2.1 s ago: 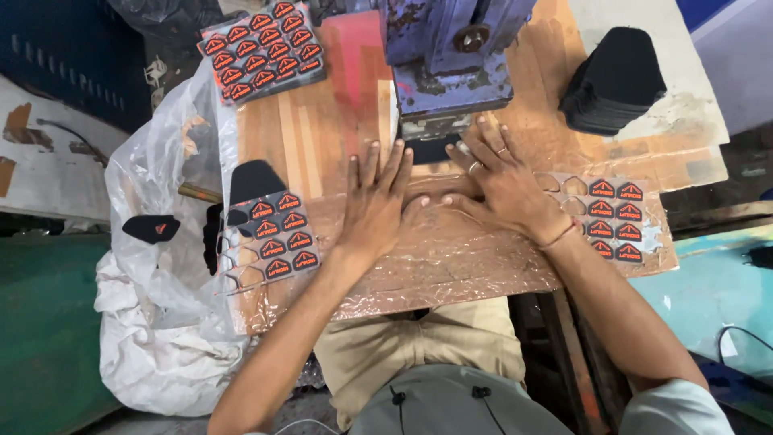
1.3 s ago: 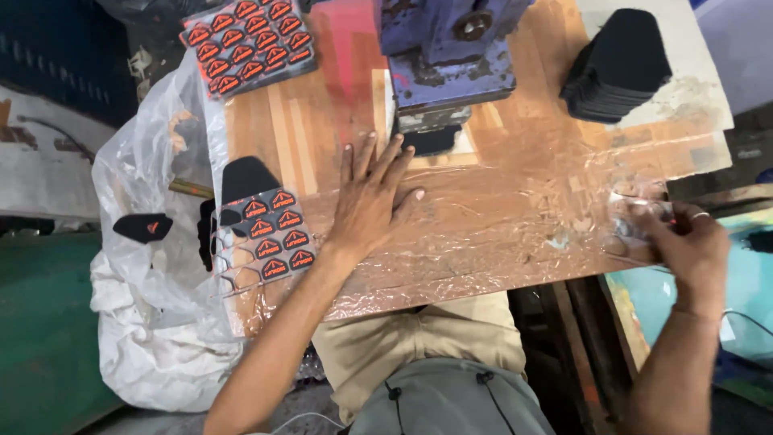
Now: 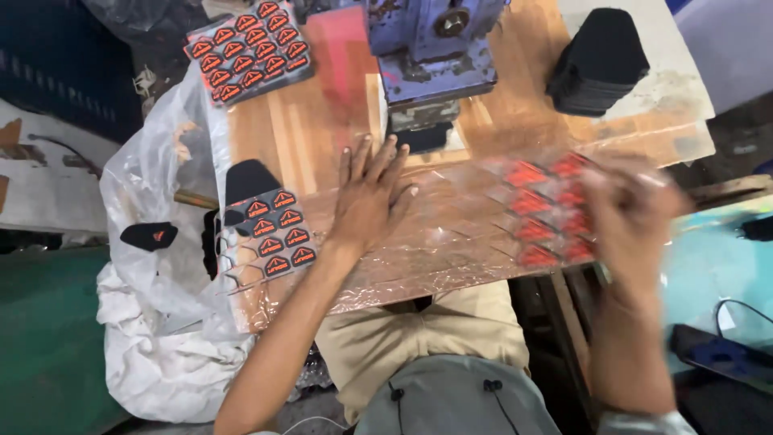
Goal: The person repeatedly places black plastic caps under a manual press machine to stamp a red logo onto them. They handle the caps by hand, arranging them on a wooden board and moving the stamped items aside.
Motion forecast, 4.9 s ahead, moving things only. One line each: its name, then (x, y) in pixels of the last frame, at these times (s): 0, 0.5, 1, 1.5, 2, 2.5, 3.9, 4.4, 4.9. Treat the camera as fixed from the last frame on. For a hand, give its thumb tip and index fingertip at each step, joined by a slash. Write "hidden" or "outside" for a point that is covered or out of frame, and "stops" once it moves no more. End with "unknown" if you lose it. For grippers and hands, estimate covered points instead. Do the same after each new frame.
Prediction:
clear sheet of red logos: (522, 213) (421, 159) (420, 165) (421, 157) (414, 156) (414, 156) (429, 155) (293, 245) (267, 236)
clear sheet of red logos: (265, 239) (265, 239) (265, 239) (265, 239) (295, 283) (365, 276) (582, 195) stops
black cap piece: (252, 190) (252, 190) (252, 190) (252, 190) (255, 250) (389, 207) hidden hidden hidden
black cap piece: (422, 138) (422, 138) (422, 138) (422, 138) (422, 138) (422, 138) (417, 119) (266, 190) (249, 184)
black cap piece: hidden hidden hidden hidden hidden hidden (627, 31) (464, 187) (417, 137)
left hand: (411, 193)/(403, 146) (394, 190)/(397, 145) (398, 190)/(400, 146) (379, 192)/(375, 147) (286, 265)/(267, 247) (392, 192)/(387, 184) (420, 130)/(401, 77) (279, 229)/(242, 185) (412, 183)/(392, 133)
right hand: (577, 181)/(568, 178) (458, 145)/(458, 118) (460, 144)/(460, 114) (470, 153)/(471, 123) (477, 246)/(478, 212) (416, 301)/(416, 294) (624, 91)/(651, 50) (500, 236)/(500, 205) (434, 187)/(438, 134)

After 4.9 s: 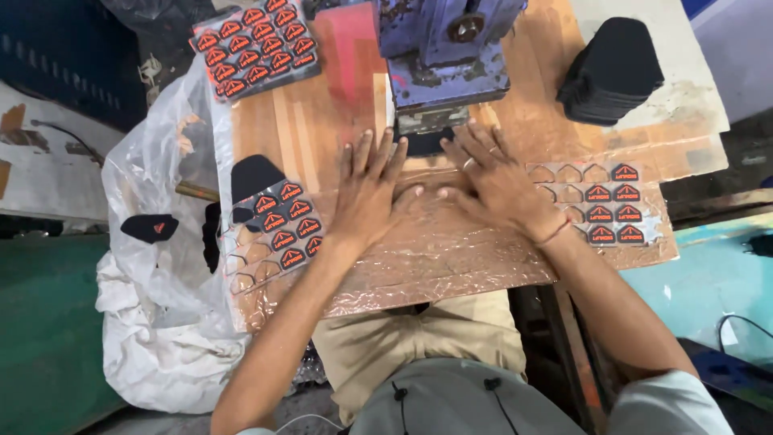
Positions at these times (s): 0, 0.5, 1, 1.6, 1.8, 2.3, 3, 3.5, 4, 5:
clear sheet of red logos: (273, 236) (273, 236) (273, 236) (273, 236) (273, 236) (273, 236) (271, 242) (406, 246) (404, 285) (585, 206)
clear sheet of red logos: (586, 205) (586, 205) (578, 222) (418, 141) (415, 145) (415, 142) (415, 140) (415, 140) (415, 140) (436, 146)
black cap piece: (257, 185) (257, 185) (257, 185) (257, 185) (257, 185) (257, 185) (245, 201) (384, 199) (386, 205) hidden
left hand: (420, 188)/(401, 138) (417, 193)/(404, 150) (415, 196)/(405, 153) (410, 190)/(405, 152) (410, 190)/(404, 147) (410, 187)/(406, 147) (264, 210)/(220, 192) (396, 202)/(396, 198) (389, 213)/(377, 185) (442, 137)/(422, 80)
right hand: (441, 193)/(447, 140) (469, 196)/(488, 171) (635, 212)/(639, 205) (466, 151)/(469, 117) (469, 153)/(470, 118) (467, 152)/(470, 117) (508, 214)/(508, 189) (428, 215)/(431, 208) (470, 274)/(463, 268) (655, 159)/(686, 134)

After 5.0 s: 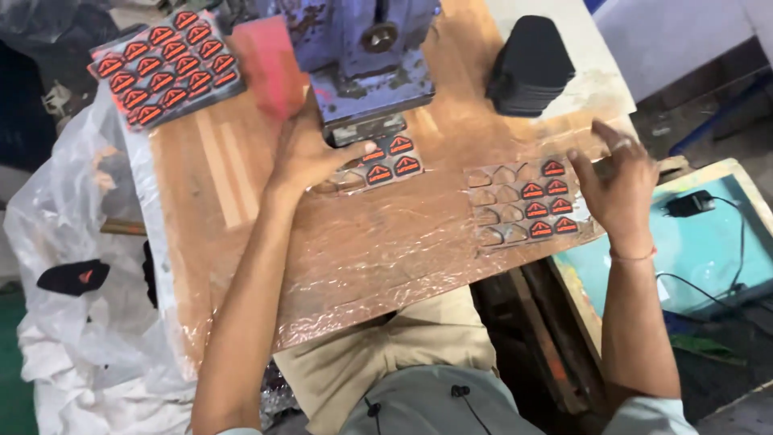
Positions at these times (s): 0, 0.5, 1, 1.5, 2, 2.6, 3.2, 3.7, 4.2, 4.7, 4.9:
clear sheet of red logos: (523, 203) (523, 203) (523, 203) (523, 203) (523, 203) (474, 207) (355, 153) stops
clear sheet of red logos: (368, 162) (332, 183) (213, 264) (203, 262) (203, 262) (203, 262) (203, 262) (203, 262) (203, 262) (186, 286) (256, 297)
black cap piece: (360, 145) (303, 141) (194, 223) (187, 228) (187, 228) (187, 228) (187, 228) (187, 228) (187, 228) (160, 263) (219, 282)
black cap piece: hidden (515, 52) (370, 197) (359, 158) stops
left hand: (373, 152)/(346, 97) (330, 174)/(296, 118) (243, 236)/(170, 180) (359, 193)/(333, 150) (354, 200)/(337, 158) (351, 202)/(339, 162) (344, 199)/(339, 160) (346, 200)/(336, 157) (348, 201)/(338, 161) (183, 274)/(148, 271) (250, 285)/(223, 269)
right hand: (570, 152)/(592, 126) (539, 89)/(543, 71) (398, 271)/(397, 213) (380, 201)/(378, 146) (406, 211)/(409, 175) (456, 204)/(465, 172) (395, 151)/(401, 121) (393, 154)/(400, 124) (394, 156)/(399, 125) (464, 224)/(461, 200) (422, 253)/(416, 216)

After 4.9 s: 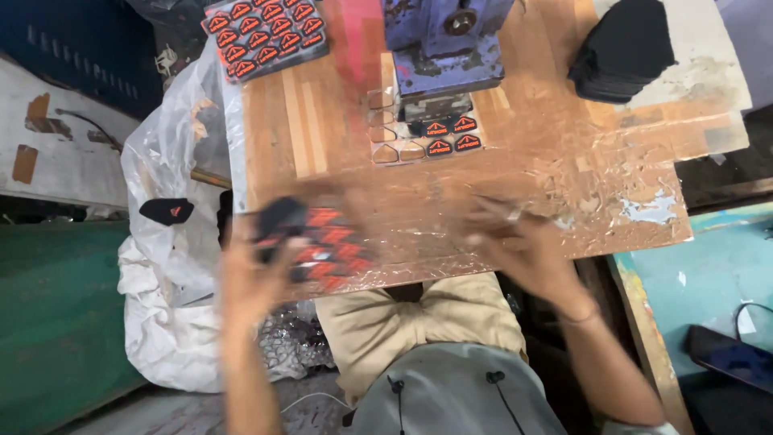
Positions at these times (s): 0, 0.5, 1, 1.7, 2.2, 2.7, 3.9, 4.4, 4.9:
clear sheet of red logos: (425, 126) (425, 126) (425, 126) (430, 133) (390, 172) (267, 192) stops
clear sheet of red logos: (312, 250) (400, 229) (555, 201) (594, 185) (594, 185) (594, 185) (630, 193) (420, 162) (422, 110)
black cap piece: (281, 230) (398, 193) (365, 175) hidden hidden hidden hidden hidden hidden
black cap piece: (434, 126) (434, 126) (434, 126) (430, 121) (373, 146) (253, 165) stops
black cap piece: hidden hidden hidden hidden (634, 38) (437, 140) (434, 124) stops
left hand: (307, 239)/(286, 220) (399, 170)/(395, 185) (391, 214)/(403, 191) (417, 147)/(431, 119) (375, 197)/(383, 174) (385, 197)/(355, 140) (420, 171)/(408, 126) (418, 175)/(409, 127) (415, 168)/(410, 128)
right hand: (478, 235)/(479, 197) (440, 203)/(433, 187) (595, 180)/(587, 175) (647, 156)/(675, 134) (642, 84)/(652, 66) (448, 214)/(460, 155) (692, 208)/(694, 209) (472, 178)/(468, 143) (472, 121)/(481, 94)

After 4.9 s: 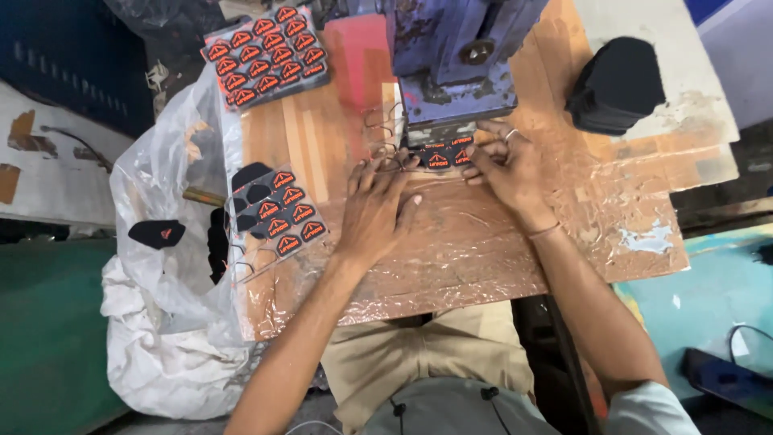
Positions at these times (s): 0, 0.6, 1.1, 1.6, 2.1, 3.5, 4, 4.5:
clear sheet of red logos: (274, 221) (274, 221) (274, 221) (346, 277) (407, 267) (581, 218) stops
clear sheet of red logos: (423, 140) (423, 141) (423, 145) (423, 145) (423, 145) (430, 150) (277, 202) (272, 208)
black cap piece: (254, 193) (254, 193) (254, 193) (317, 249) (407, 234) hidden hidden hidden
black cap piece: (440, 152) (440, 152) (440, 152) (440, 152) (440, 152) (431, 155) (271, 188) (266, 193)
black cap piece: hidden hidden hidden hidden hidden hidden (497, 178) (432, 152)
left hand: (416, 197)/(412, 157) (418, 195)/(412, 153) (382, 192)/(360, 148) (346, 272)/(334, 264) (408, 197)/(404, 207) (418, 179)/(432, 162) (289, 244)/(288, 221) (423, 194)/(409, 148)
right hand: (471, 150)/(478, 124) (473, 146)/(479, 123) (483, 170)/(488, 141) (460, 269)/(460, 231) (441, 236)/(449, 223) (629, 148)/(663, 116) (533, 235)/(525, 215) (445, 204)/(450, 154)

